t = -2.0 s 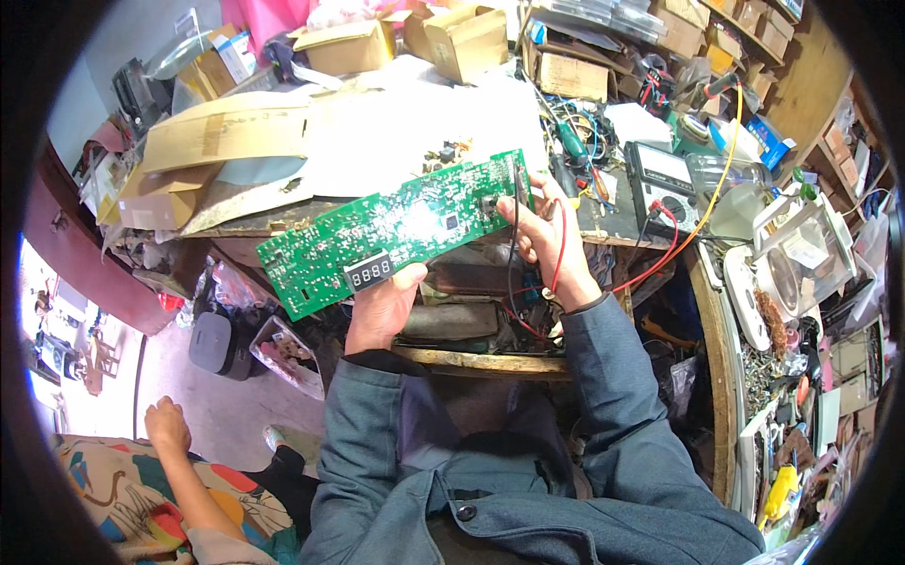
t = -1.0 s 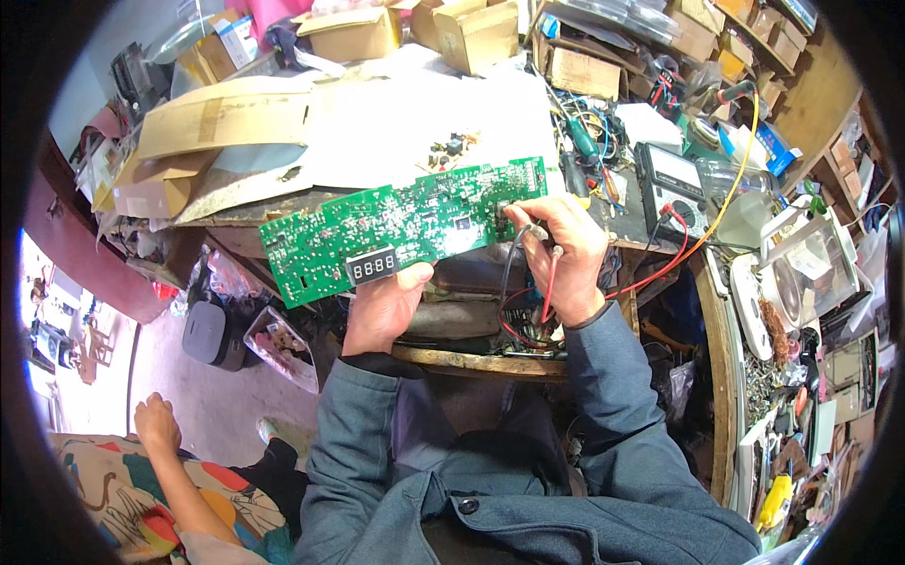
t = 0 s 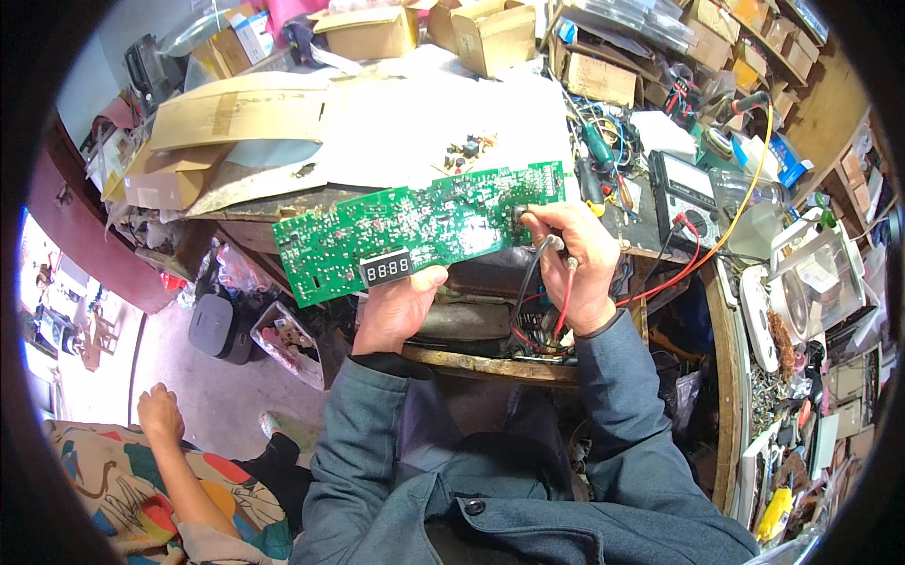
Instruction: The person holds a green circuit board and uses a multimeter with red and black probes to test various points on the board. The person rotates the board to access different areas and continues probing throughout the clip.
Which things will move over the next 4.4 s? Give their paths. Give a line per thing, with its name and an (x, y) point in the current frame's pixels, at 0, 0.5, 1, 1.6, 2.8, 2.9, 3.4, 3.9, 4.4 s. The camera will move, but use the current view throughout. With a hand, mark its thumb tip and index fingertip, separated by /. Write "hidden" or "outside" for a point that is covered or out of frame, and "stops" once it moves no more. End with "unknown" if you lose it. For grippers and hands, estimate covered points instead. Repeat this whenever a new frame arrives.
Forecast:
green circuit board: (420, 232) (425, 232) (423, 230) (442, 224) (435, 229) (437, 231) (437, 228) (428, 218) (422, 223)
red multimeter probe: (564, 253) (566, 247) (560, 250) (502, 291) (489, 284) (490, 296) (524, 333) (636, 227) (592, 210)
black multimeter probe: (552, 242) (549, 229) (547, 235) (475, 282) (469, 272) (469, 285) (459, 293) (645, 214) (596, 186)
left hand: (439, 276)/(421, 225) (444, 276)/(428, 225) (443, 272)/(426, 224) (456, 263)/(458, 230) (444, 263)/(453, 244) (462, 278)/(476, 263) (448, 293)/(458, 276) (427, 265)/(423, 214) (433, 260)/(423, 209)
right hand: (527, 219)/(534, 212) (532, 220)/(540, 212) (528, 220)/(535, 211) (486, 246)/(464, 210) (464, 244)/(463, 201) (465, 259)/(456, 205) (468, 294)/(434, 214) (650, 192)/(633, 183) (637, 173)/(595, 172)

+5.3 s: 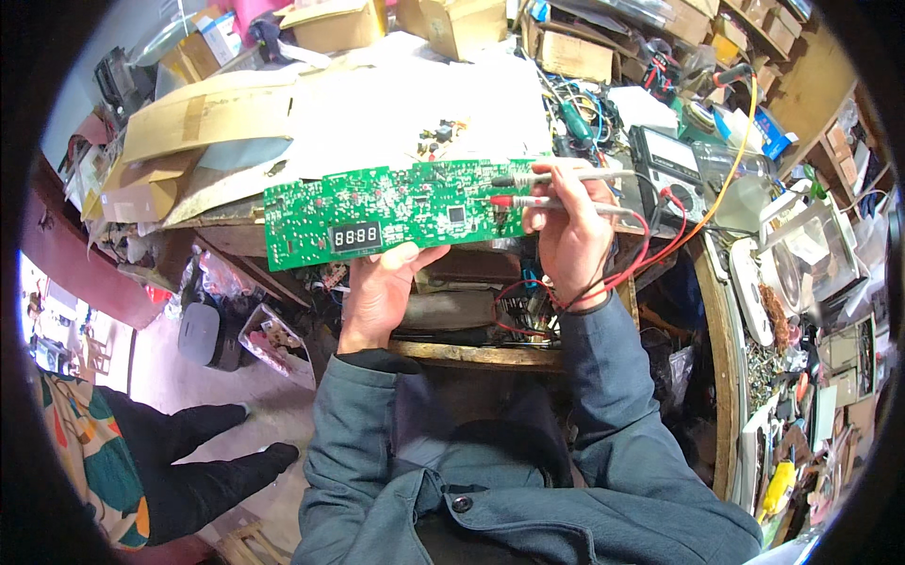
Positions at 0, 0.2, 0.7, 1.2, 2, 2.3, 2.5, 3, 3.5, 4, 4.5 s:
green circuit board: (406, 212) (416, 207) (437, 173) (421, 177) (441, 199) (422, 170) (425, 164) (440, 166) stops
red multimeter probe: (554, 205) (551, 202) (560, 192) (547, 190) (535, 188) (567, 179) (561, 181) (563, 180) (513, 272) (535, 200) (569, 175)
black multimeter probe: (557, 177) (552, 174) (563, 166) (547, 166) (530, 165) (566, 156) (566, 157) (568, 161) (486, 260) (432, 266) (432, 273)
left hand: (401, 248)/(407, 211) (409, 245)/(410, 208) (422, 205)/(438, 193) (418, 211)/(405, 244) (422, 236)/(391, 193) (404, 195)/(384, 151) (410, 174)/(405, 133) (422, 176)/(410, 126) (458, 238)/(462, 207) (452, 219)/(448, 195) (448, 226)/(439, 197)
right hand: (560, 168)/(537, 165) (549, 167)/(531, 162) (554, 153)/(537, 151) (540, 156)/(519, 153) (530, 153)/(508, 151) (586, 148)/(557, 139) (579, 148)/(552, 140) (556, 154)/(546, 136) (458, 255)/(459, 220) (508, 188)/(516, 165) (534, 162)/(535, 152)

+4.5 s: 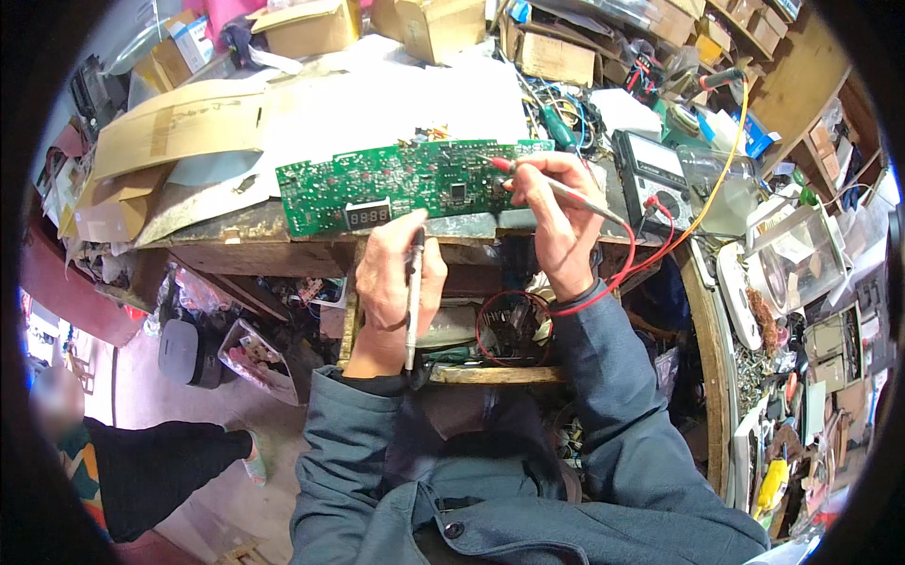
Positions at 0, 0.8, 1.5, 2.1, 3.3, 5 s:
red multimeter probe: (556, 186) (545, 190) (541, 183) stops
black multimeter probe: (414, 294) (426, 265) (424, 268) (425, 268) (424, 260) (424, 260)
left hand: (429, 243)/(419, 213) (442, 237)/(441, 208) (441, 238)/(442, 209) (442, 237)/(443, 208) (442, 228)/(441, 198) (441, 225)/(442, 197)
right hand: (519, 174)/(521, 162) (506, 175)/(508, 180) (504, 169)/(512, 179) (489, 179)/(495, 174) (503, 165)/(507, 172) (493, 173)/(497, 175)

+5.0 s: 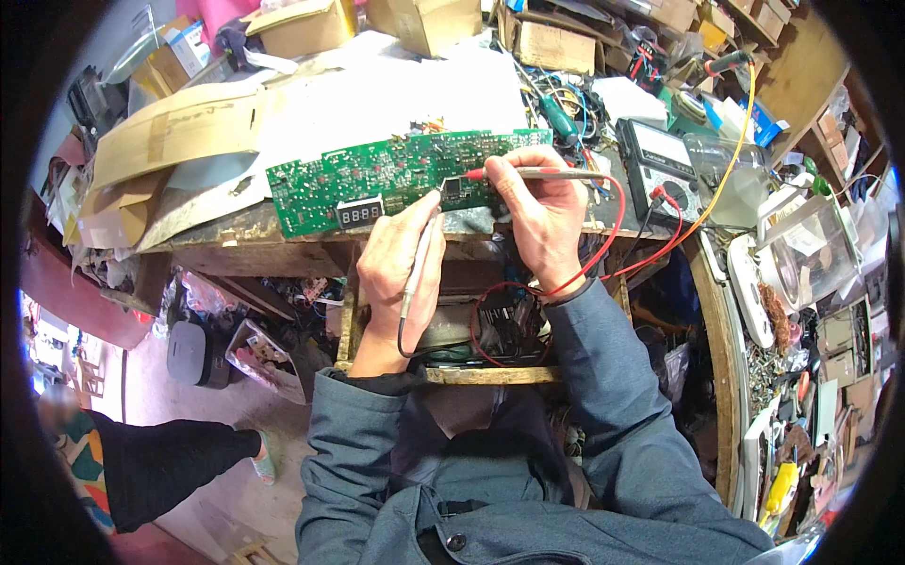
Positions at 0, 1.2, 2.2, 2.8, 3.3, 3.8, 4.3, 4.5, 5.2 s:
red multimeter probe: (533, 174) (536, 173) (535, 177) (507, 240) (506, 238) (499, 238) (501, 244) (511, 241) (516, 237)
right hand: (486, 166)/(492, 168) (491, 163)/(496, 169) (487, 169)/(492, 177) (475, 225)/(479, 211) (477, 221)/(482, 210) (467, 220)/(474, 208) (474, 222)/(480, 212) (483, 216)/(490, 207) (487, 213)/(493, 204)

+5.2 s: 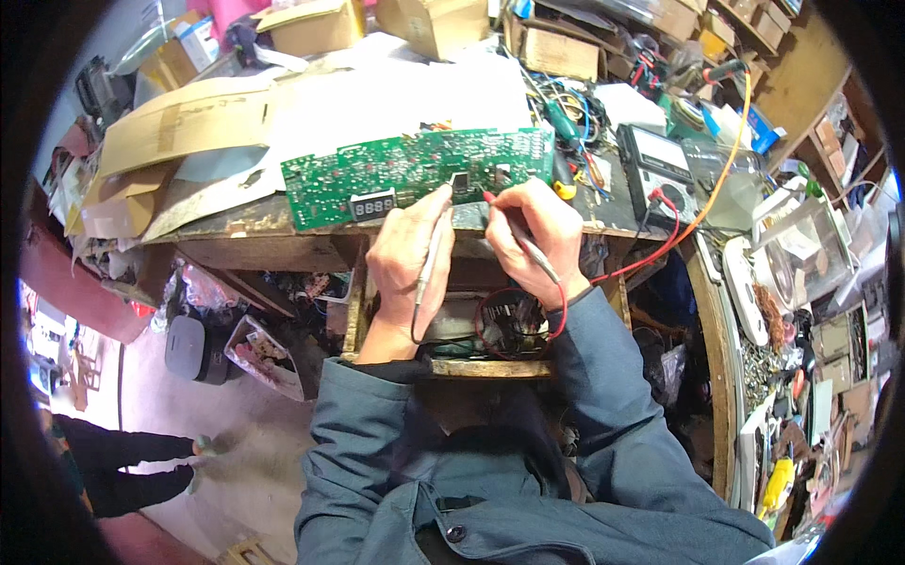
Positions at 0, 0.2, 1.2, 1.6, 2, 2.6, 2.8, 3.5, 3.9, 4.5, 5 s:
red multimeter probe: (520, 234) (521, 236) (498, 230) (506, 235) (504, 233) (496, 237) (474, 265) (465, 310) (446, 300) (445, 267) (600, 156)
black multimeter probe: (430, 254) (432, 253) (343, 295) (358, 306) (370, 324) (374, 325) (407, 342) (443, 312) (425, 302) (402, 280) (432, 221)
left hand: (445, 215)/(448, 188) (447, 216)/(447, 188) (351, 260)/(335, 234) (365, 279)/(349, 251) (375, 286)/(363, 262) (376, 293)/(366, 272) (399, 317)/(398, 288) (421, 309)/(410, 271) (400, 310)/(395, 278) (385, 296)/(379, 285) (455, 172)/(449, 144)
right hand: (492, 210)/(499, 202) (492, 213)/(498, 204) (478, 218)/(478, 203) (481, 218)/(483, 206) (481, 220)/(482, 204) (477, 227)/(478, 211) (458, 253)/(453, 239) (447, 296)/(432, 288) (419, 296)/(409, 289) (401, 294)/(404, 277) (579, 133)/(566, 137)

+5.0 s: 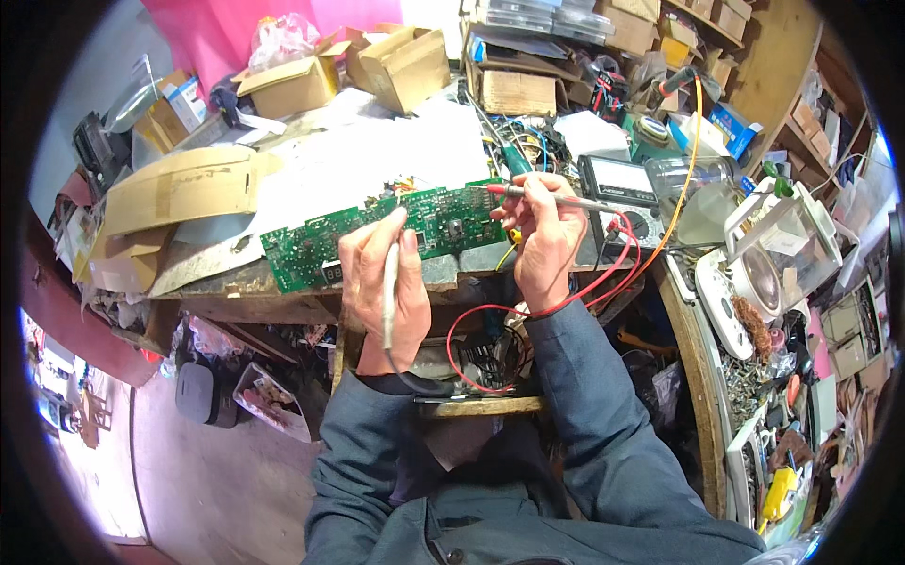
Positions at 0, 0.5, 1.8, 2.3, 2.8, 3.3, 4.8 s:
red multimeter probe: (552, 198) (544, 209) (524, 205) (518, 206) (537, 204) (539, 202) (516, 208)
black multimeter probe: (390, 282) (410, 273) (424, 267) (421, 269) stops
left hand: (408, 236)/(399, 212) (418, 233)/(415, 204) (431, 242)/(434, 215) (433, 241)/(434, 216) (432, 241)/(433, 215) (430, 242)/(432, 214) (423, 243)/(423, 217)
right hand: (528, 179)/(517, 184) (513, 178)/(510, 160) (494, 198)/(494, 193) (489, 201)/(490, 194) (508, 194)/(506, 190) (513, 191)/(509, 190) (495, 200)/(488, 196)

